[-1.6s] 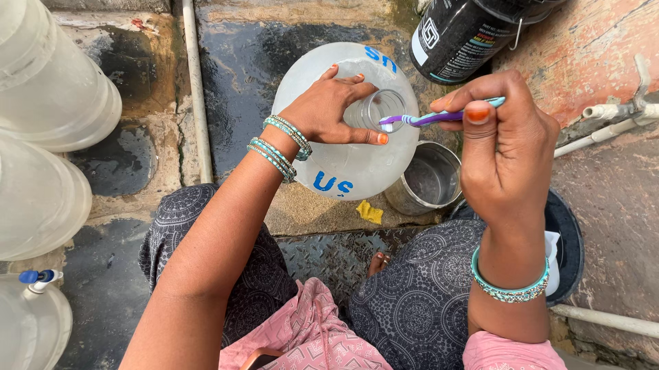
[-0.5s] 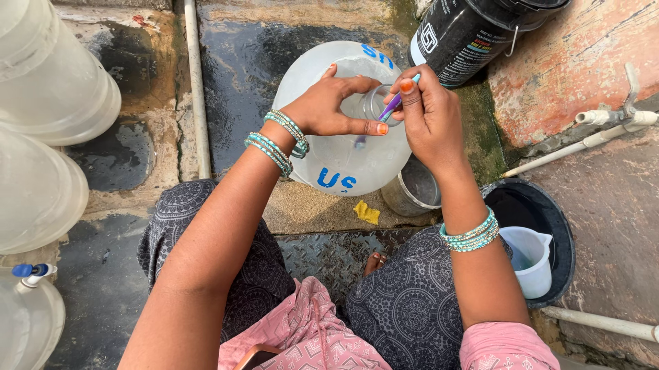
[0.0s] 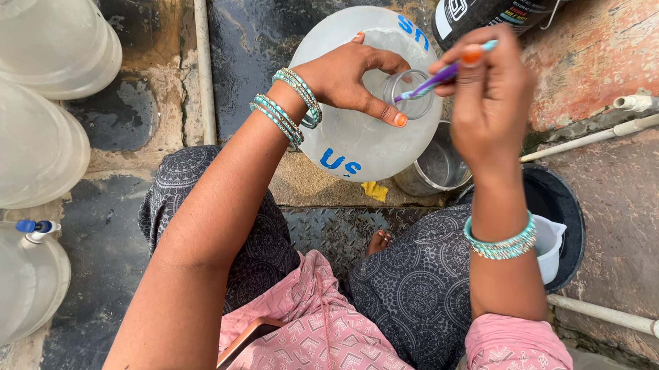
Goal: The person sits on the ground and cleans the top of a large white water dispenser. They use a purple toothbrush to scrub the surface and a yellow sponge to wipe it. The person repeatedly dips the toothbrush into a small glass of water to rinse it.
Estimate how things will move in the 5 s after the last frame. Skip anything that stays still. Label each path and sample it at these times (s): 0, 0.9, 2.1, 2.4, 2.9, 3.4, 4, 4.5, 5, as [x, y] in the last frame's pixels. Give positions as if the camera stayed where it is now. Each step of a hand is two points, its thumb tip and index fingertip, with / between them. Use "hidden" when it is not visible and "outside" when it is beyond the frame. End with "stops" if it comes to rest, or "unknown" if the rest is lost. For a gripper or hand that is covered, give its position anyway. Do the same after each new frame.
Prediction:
large translucent water jug with blue letters: [364, 95] [360, 109] [364, 93] [364, 91] [362, 75] [370, 90] [376, 87] [373, 71] [374, 71]
purple and teal toothbrush: [432, 82] [424, 90] [401, 92] [406, 88] [422, 44] [421, 81] [422, 79] [414, 56] [429, 38]
left hand: [394, 128]/[404, 77] [382, 128]/[394, 80] [380, 130]/[394, 93] [387, 132]/[401, 77] [380, 107]/[400, 30] [369, 132]/[419, 57] [399, 121]/[417, 54] [409, 100]/[390, 29] [400, 94]/[406, 28]
right hand: [474, 50]/[455, 63] [457, 71]/[437, 84] [400, 83]/[402, 78] [415, 39]/[411, 67] [478, 25]/[449, 28] [438, 32]/[426, 55] [441, 25]/[425, 55] [448, 15]/[422, 36] [478, 6]/[448, 19]

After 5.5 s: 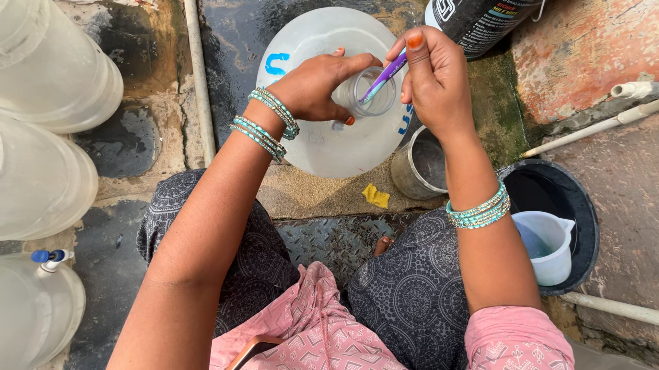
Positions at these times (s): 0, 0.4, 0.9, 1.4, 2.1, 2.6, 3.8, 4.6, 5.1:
purple and teal toothbrush: [380, 82] [375, 102] [387, 63] [386, 78] [387, 81] [384, 76] [404, 74] [387, 82] [386, 78]
left hand: [347, 122]/[379, 68] [349, 132]/[378, 87] [373, 123]/[380, 45] [354, 126]/[384, 62] [389, 117]/[383, 58] [355, 123]/[377, 59] [353, 133]/[381, 51] [372, 121]/[375, 56] [375, 124]/[379, 61]
right hand: [414, 37]/[395, 58] [370, 72]/[376, 78] [433, 20]/[403, 42] [426, 32]/[400, 58] [402, 33]/[393, 56] [429, 31]/[402, 55] [459, 32]/[430, 59] [409, 32]/[392, 59] [413, 34]/[396, 58]

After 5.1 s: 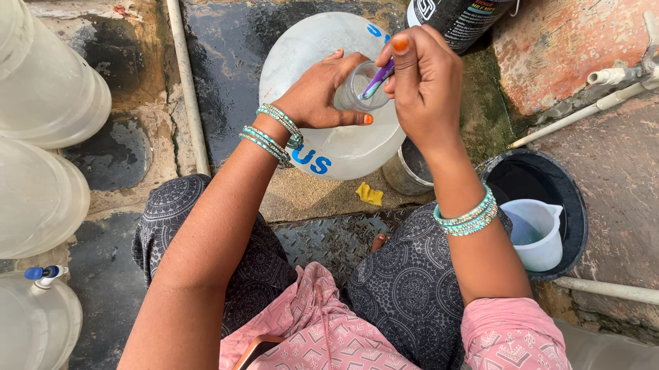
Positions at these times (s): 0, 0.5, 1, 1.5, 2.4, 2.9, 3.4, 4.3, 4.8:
purple and teal toothbrush: [377, 81] [374, 77] [401, 65] [421, 62] [380, 78] [390, 71] [383, 63] [384, 65] [386, 70]
left hand: [369, 126]/[370, 64] [374, 120]/[372, 58] [372, 117]/[379, 57] [358, 64]/[372, 56] [356, 64]/[374, 59] [378, 89]/[388, 50] [376, 78]/[376, 81] [379, 79]/[379, 81] [382, 85]/[376, 86]
right hand: [401, 38]/[386, 61] [404, 34]/[389, 54] [454, 21]/[424, 46] [485, 19]/[447, 46] [421, 27]/[396, 52] [430, 35]/[408, 57] [450, 348]/[411, 340] outside [379, 354]/[384, 361]

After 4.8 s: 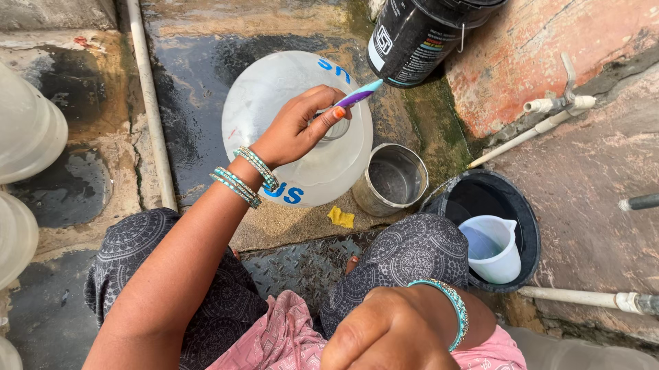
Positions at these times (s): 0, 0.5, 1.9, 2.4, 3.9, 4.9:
large translucent water jug with blue letters: [298, 127] [299, 125] [291, 131] [293, 131] [288, 142] [289, 143]
purple and teal toothbrush: [347, 101] [345, 96] [372, 100] [376, 113] [358, 108] [332, 117]
left hand: [344, 115]/[339, 116] [342, 111]/[346, 109] [306, 90]/[349, 111] [349, 160]/[352, 114] [324, 153]/[335, 101] [343, 149]/[343, 109]
right hand: outside [343, 77]/[348, 60] [416, 54]/[396, 80] [413, 73]/[401, 82] [369, 88]/[363, 96] [343, 88]/[340, 97]

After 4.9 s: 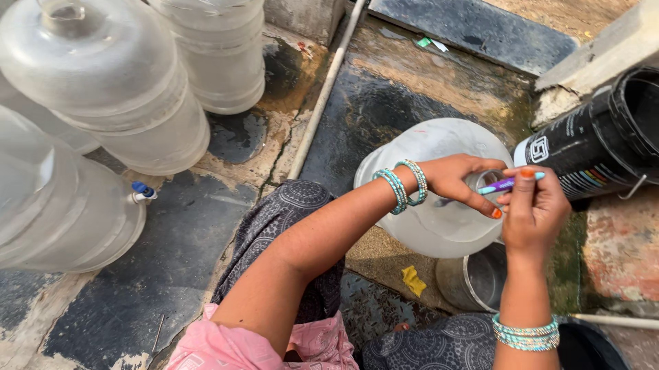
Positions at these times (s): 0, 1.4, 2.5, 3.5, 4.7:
large translucent water jug with blue letters: [438, 188] [458, 188] [453, 191] [465, 188] [449, 193]
left hand: [490, 218]/[501, 185] [487, 210]/[515, 170] [500, 196]/[512, 196] [505, 195]/[515, 197] [494, 211]/[508, 185]
right hand: [526, 170]/[513, 175] [521, 170]/[507, 177] [608, 273]/[624, 224] [558, 333]/[657, 240] [516, 171]/[509, 162]

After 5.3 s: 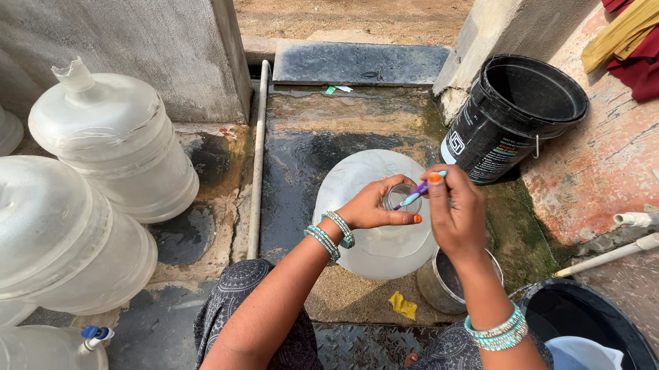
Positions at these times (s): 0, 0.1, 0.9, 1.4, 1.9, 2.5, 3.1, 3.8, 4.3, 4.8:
purple and teal toothbrush: [415, 195] [404, 197] [404, 199] [405, 198] [410, 197] [404, 196] stops
left hand: [414, 222]/[414, 194] [413, 224]/[416, 187] [413, 224]/[419, 182] [410, 226]/[418, 179] [415, 224]/[419, 186] [411, 218]/[415, 181] [413, 222]/[410, 177] [413, 225]/[410, 187] [412, 230]/[411, 187] [401, 212]/[413, 179]
right hand: [434, 175]/[427, 178] [414, 174]/[411, 179] [413, 178]/[411, 182] [415, 177]/[408, 185] [423, 176]/[412, 183] [413, 176]/[406, 183] [411, 180]/[403, 186] stops

